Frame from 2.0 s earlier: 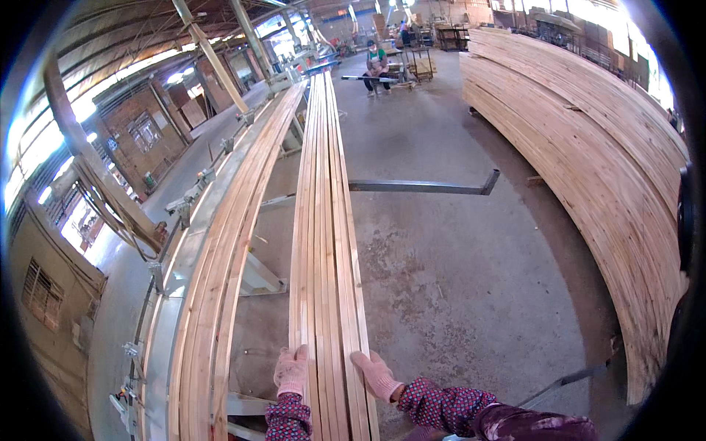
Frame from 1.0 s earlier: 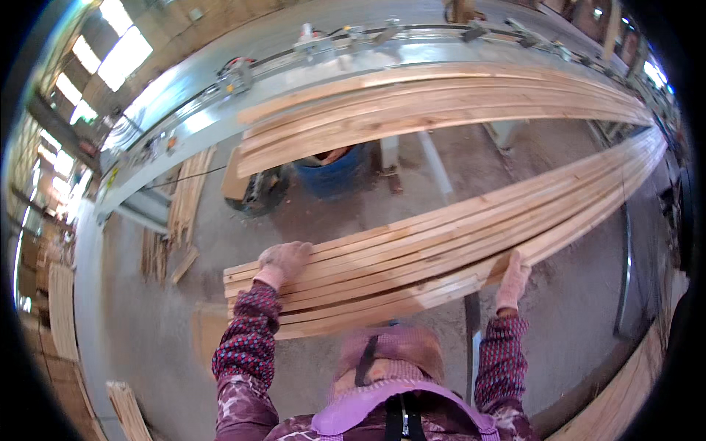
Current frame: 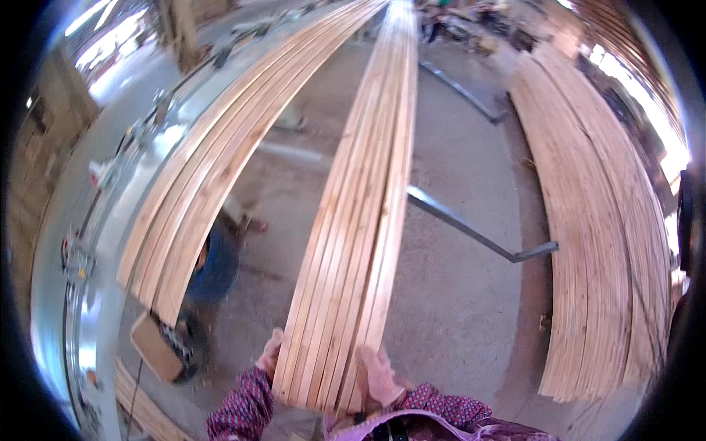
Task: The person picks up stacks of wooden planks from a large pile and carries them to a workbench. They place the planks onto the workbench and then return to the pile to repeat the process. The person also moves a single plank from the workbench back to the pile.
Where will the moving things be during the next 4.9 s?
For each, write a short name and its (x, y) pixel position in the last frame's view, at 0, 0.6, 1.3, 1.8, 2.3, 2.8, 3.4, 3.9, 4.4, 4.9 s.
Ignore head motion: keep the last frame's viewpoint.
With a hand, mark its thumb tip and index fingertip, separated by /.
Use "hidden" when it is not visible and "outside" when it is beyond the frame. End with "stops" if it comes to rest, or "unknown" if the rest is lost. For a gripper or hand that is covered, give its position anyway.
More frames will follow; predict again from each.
bundle of long wooden planks: (362, 215) (383, 185) (417, 175) (503, 212) (544, 239) (605, 304) (615, 308) (636, 307) (648, 315) (659, 313)
left hand: (278, 330)/(309, 334) (291, 327)/(322, 331) (321, 320)/(348, 325) (423, 330)/(436, 328) (503, 339)/(495, 332) (599, 357)/(583, 352) (617, 338)/(607, 333) (643, 340)/(633, 345) (652, 345)/(643, 355) (650, 348)/(644, 348)
right hand: (361, 354)/(365, 344) (366, 353)/(358, 345) (386, 366)/(378, 355) (483, 351)/(460, 358) (519, 355)/(495, 359) (584, 365)/(563, 371) (599, 369)/(584, 375) (628, 366)/(616, 372) (642, 365)/(632, 374) unknown

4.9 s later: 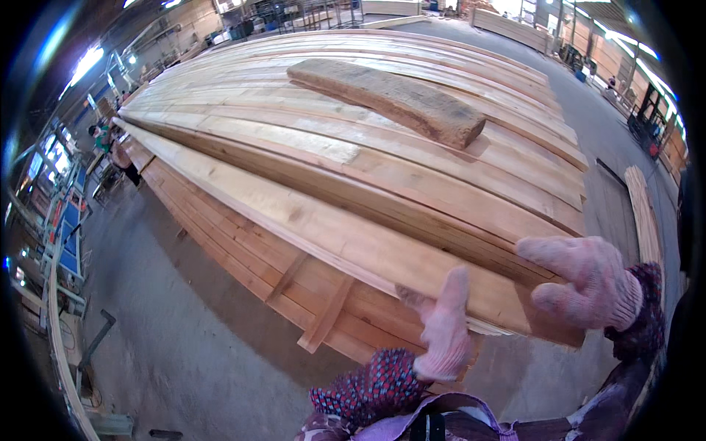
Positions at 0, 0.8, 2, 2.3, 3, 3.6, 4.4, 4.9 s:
bundle of long wooden planks: (314, 229) (317, 236) (295, 220) (270, 201) (227, 184) (220, 189) (349, 210) (367, 215)
left hand: (440, 272)/(433, 264) (461, 249)/(450, 255) (493, 251)/(458, 262) (430, 294)/(409, 275) (321, 227)/(287, 198) (296, 210)/(260, 197) (329, 185)/(323, 149) (330, 188)/(330, 160)
right hand: (535, 307)/(531, 255) (577, 315)/(578, 302) (567, 331)/(587, 315) (498, 304)/(536, 276) (507, 281)/(542, 262) (513, 272)/(530, 260) (408, 316)/(428, 288) (410, 306)/(414, 287)

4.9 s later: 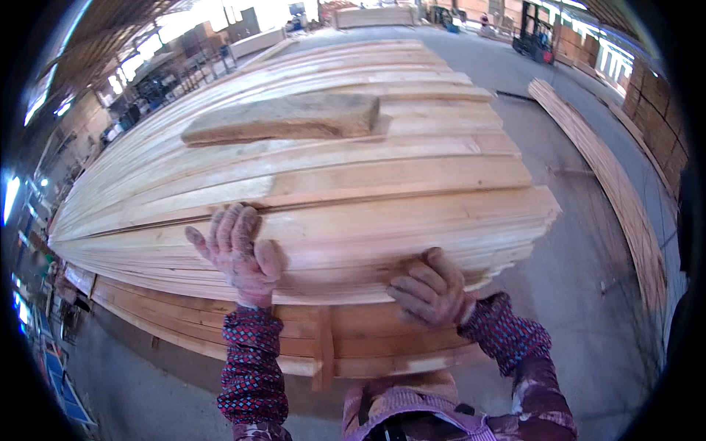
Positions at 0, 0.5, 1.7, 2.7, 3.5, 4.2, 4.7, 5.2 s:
bundle of long wooden planks: (314, 248) (201, 268) (166, 346) hidden hidden hidden hidden hidden
single long wooden plank: hidden hidden hidden hidden hidden hidden outside (234, 410)
left hand: (266, 239)/(253, 211) (290, 250)/(242, 226) outside unknown
right hand: (401, 312)/(394, 293) (392, 240)/(397, 198) outside outside outside outside outside outside

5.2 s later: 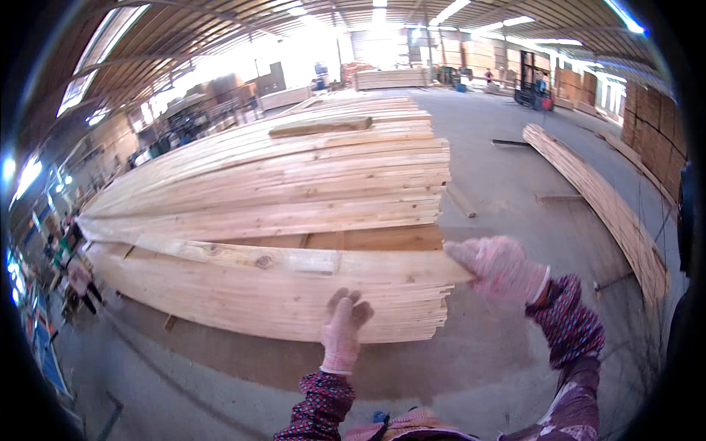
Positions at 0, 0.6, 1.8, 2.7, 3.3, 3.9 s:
single long wooden plank: (276, 260) (300, 160) hidden hidden hidden hidden
left hand: (351, 300)/(351, 290) (322, 289)/(323, 288) (357, 407)/(360, 410) outside outside unknown
right hand: (471, 282)/(453, 247) (434, 148)/(422, 129) (339, 311)/(332, 298) outside outside outside

